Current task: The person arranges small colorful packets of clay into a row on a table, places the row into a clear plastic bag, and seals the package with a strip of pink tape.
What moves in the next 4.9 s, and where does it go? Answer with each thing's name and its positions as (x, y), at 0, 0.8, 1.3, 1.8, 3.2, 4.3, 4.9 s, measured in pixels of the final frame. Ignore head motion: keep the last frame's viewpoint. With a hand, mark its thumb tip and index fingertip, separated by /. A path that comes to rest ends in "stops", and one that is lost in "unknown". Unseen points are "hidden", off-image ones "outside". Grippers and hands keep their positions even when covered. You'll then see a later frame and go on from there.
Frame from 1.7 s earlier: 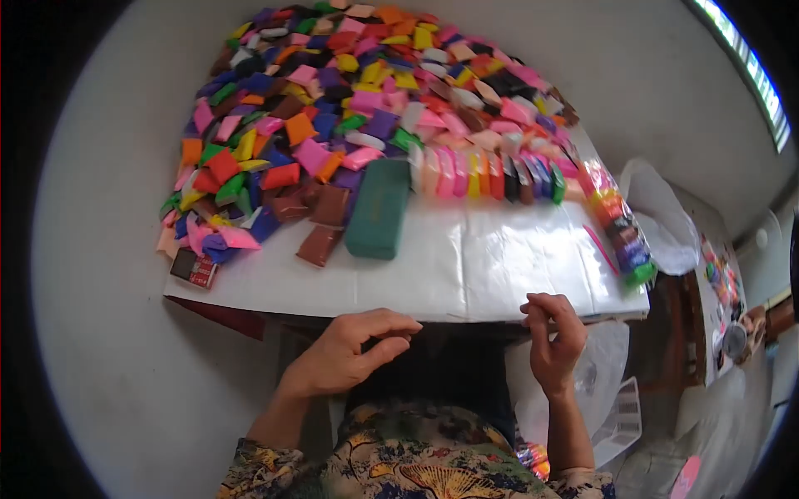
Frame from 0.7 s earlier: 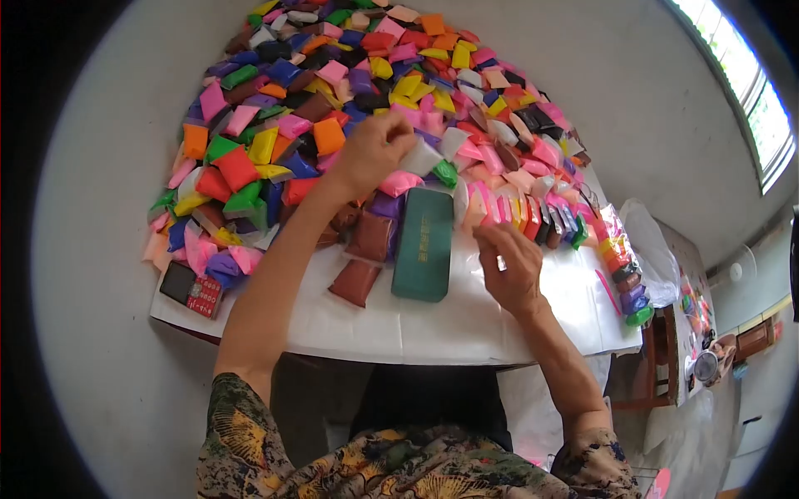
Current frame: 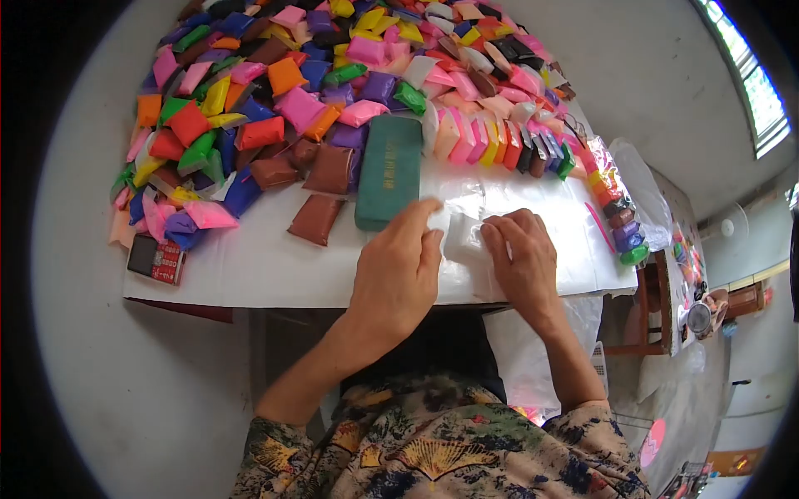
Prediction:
white clay packet: (464, 237) (513, 229) (503, 242) (507, 238) (478, 187) (428, 163) (428, 163)
left hand: (435, 229)/(433, 211) (470, 264)/(472, 249) (481, 266)/(481, 253) (485, 262)/(484, 256) (435, 224)/(419, 183) (416, 226)/(388, 182) (414, 224)/(387, 190)
right hand: (484, 234)/(492, 215) (531, 228)/(515, 200) (513, 257)/(529, 232) (509, 269)/(522, 260) (476, 201)/(487, 209) (458, 184)/(482, 170) (483, 95)/(481, 78)

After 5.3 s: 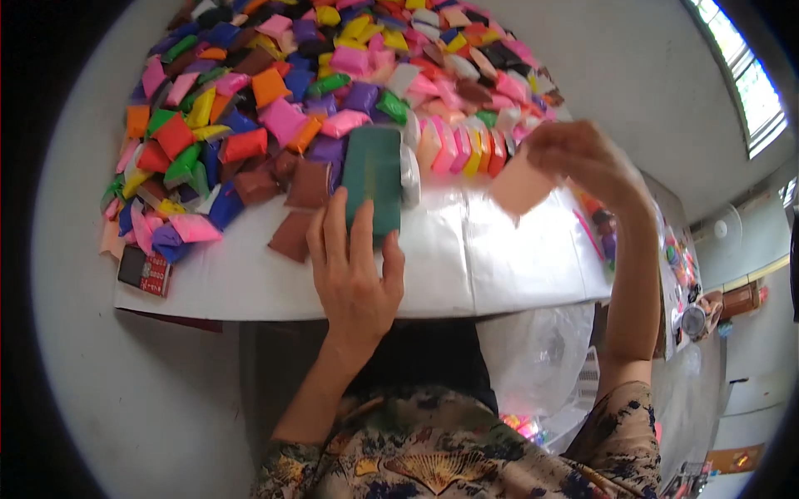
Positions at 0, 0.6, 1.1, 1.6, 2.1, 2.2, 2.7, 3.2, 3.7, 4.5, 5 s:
peach clay packet: (522, 185) (474, 269) (492, 262) (490, 254) (483, 231) (473, 209) (426, 176) stops
light pink clay packet: (423, 87) (423, 87) (423, 87) (423, 87) (423, 87) (423, 87) (423, 87) (423, 87) (418, 85) (493, 250) (483, 261)
left hand: (384, 236)/(368, 203) (445, 283)/(453, 260) (464, 270)/(462, 267) (462, 281)/(468, 272) (465, 280)/(472, 259) (454, 267)/(461, 243) (383, 210)/(383, 196) (386, 216)/(384, 204) (389, 218)/(391, 207) (444, 265)/(452, 247) (469, 275)/(473, 258)
right hand: (531, 154)/(525, 158) (478, 293)/(480, 246) (498, 295)/(514, 287) (501, 284)/(508, 283) (475, 246)/(476, 230) (463, 230)/(469, 208) (435, 197)/(440, 173) (465, 143)/(470, 128) (429, 89)/(425, 80) (512, 240)/(521, 210) (481, 287)/(487, 238)

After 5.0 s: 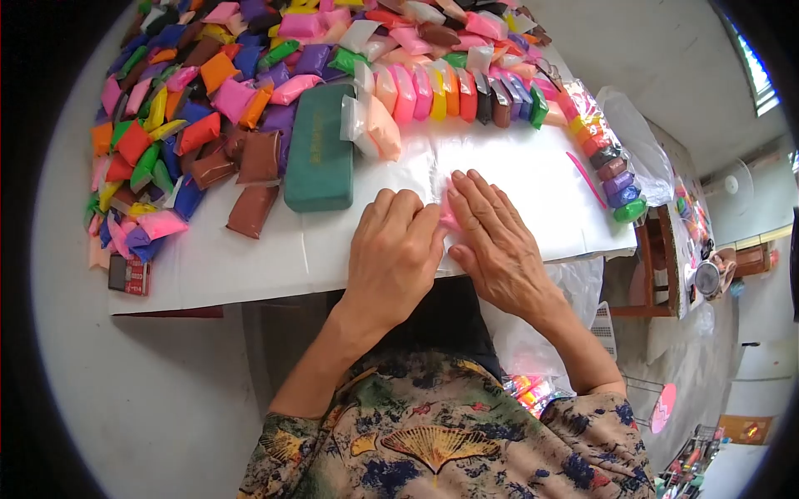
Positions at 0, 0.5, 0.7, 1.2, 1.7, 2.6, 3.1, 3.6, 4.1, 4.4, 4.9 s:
light pink clay packet: (451, 215) (469, 204) (466, 202) (462, 172) (403, 131) stops
left hand: (437, 232)/(438, 212) (441, 227)/(439, 220) (435, 233)/(437, 228) (438, 233)/(440, 210) (406, 220)/(401, 199) (409, 220)/(402, 208) stops
right hand: (455, 245)/(455, 187) (479, 240)/(495, 231) (481, 237)/(486, 231) (451, 196)/(454, 187) (404, 162)/(418, 123) (448, 109)/(462, 74) (405, 37)/(417, 26) (411, 23)/(429, 16) (491, 26)/(492, 20) outside (294, 36)/(294, 17)

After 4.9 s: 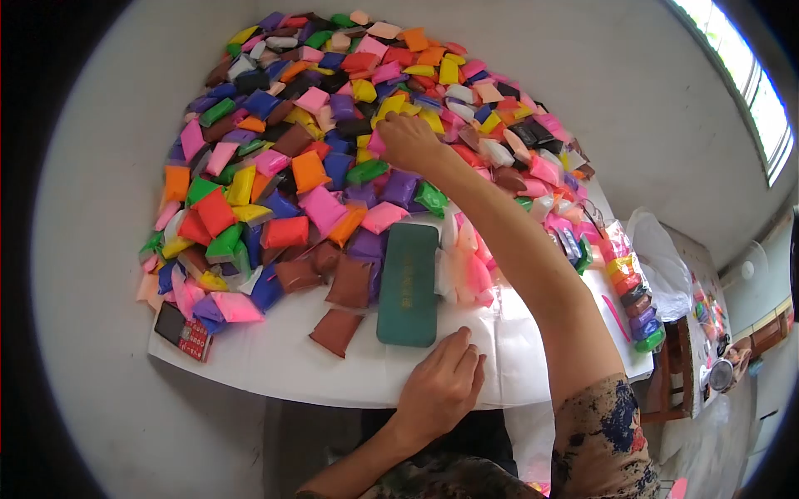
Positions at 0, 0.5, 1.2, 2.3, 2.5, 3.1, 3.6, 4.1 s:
hot pink clay packet: (380, 143) (503, 302) (516, 356) (527, 347) (529, 348) (548, 353) (504, 281) (496, 280)
left hand: (479, 361)/(473, 352) (480, 369)/(474, 360) (491, 362)/(493, 349) (500, 363)/(499, 365) (499, 372)/(505, 364) (516, 391)/(522, 378) (494, 367)/(496, 356) (498, 370)/(497, 360)
right hand: (381, 153)/(382, 131) (523, 314)/(496, 287) (508, 393)/(516, 344) (527, 370)/(532, 367) (528, 375)/(535, 375) (532, 366)/(546, 332) (502, 303)/(511, 268) (500, 301)/(507, 284)

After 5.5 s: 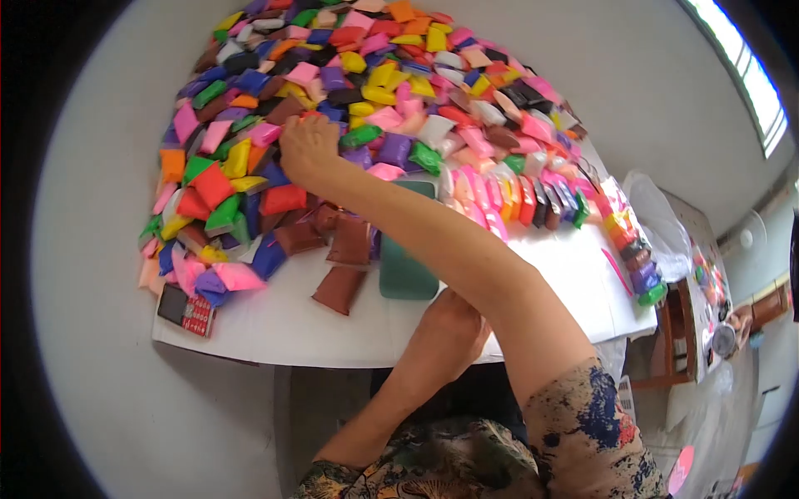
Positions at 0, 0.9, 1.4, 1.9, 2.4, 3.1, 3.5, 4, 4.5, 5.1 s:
orange clay packet: (295, 127) (528, 289) (517, 285) (522, 290) (522, 290) (522, 290) (522, 290) (541, 293) (549, 293) (591, 294)
yellow clay packet: (378, 95) (378, 95) (378, 95) (378, 95) (372, 89) (369, 79) (566, 247) (567, 294) (580, 291) (551, 321)
left hand: (491, 322)/(492, 294) (488, 320)/(483, 313) (488, 321)/(484, 312) (487, 323)/(484, 315) (488, 323)/(484, 312) (486, 323)/(483, 308) (490, 327)/(496, 299) (524, 327)/(526, 294) (534, 316)/(536, 288) (530, 343)/(533, 324)
right hand: (289, 147)/(296, 127) (538, 311)/(537, 277) (513, 324)/(522, 274) (505, 209)/(502, 181) (378, 97)/(375, 93) (367, 83)/(372, 78) (576, 240)/(568, 231) (562, 319)/(574, 282) (567, 310)/(603, 281) (532, 338)/(567, 321)

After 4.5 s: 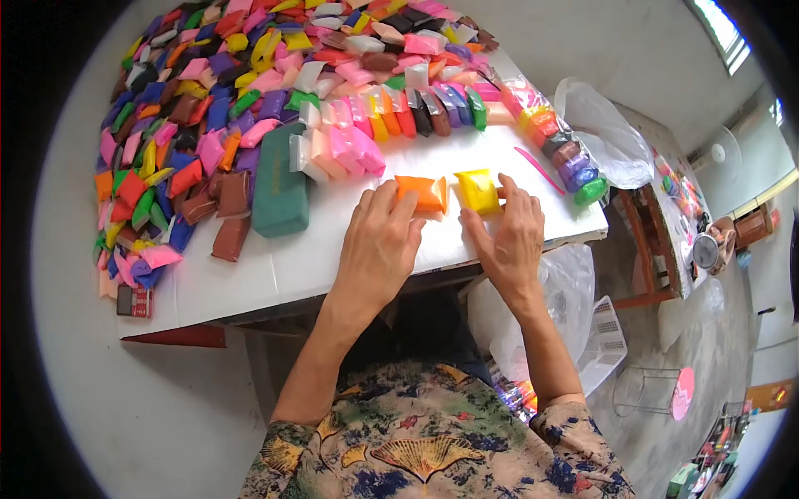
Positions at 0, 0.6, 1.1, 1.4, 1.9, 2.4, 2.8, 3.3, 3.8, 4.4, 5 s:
orange clay packet: (421, 195) (465, 184) (465, 184) (465, 184) (465, 184) (465, 184) (465, 184) (437, 187) (421, 203) (434, 202) (427, 180)
yellow clay packet: (478, 191) (435, 227) (426, 223) (428, 222) (427, 189) (387, 141) stops
left hand: (415, 225)/(411, 194) (412, 255)/(410, 233) (403, 251)/(399, 239) (400, 251)/(401, 241) (414, 241)/(409, 223) (398, 219)/(395, 206) (402, 221)/(396, 213) (403, 221)/(400, 210) (409, 217)/(408, 196) (413, 218)/(410, 215) (421, 227)/(420, 209)
right hand: (468, 215)/(506, 176) (423, 252)/(458, 225) (436, 256)/(446, 247) (436, 252)/(442, 250) (420, 216)/(433, 197) (393, 164)/(394, 131) (390, 162)/(391, 128) (437, 207)/(444, 176) (432, 229)/(434, 186) (449, 237)/(459, 225) (434, 197)/(455, 175)

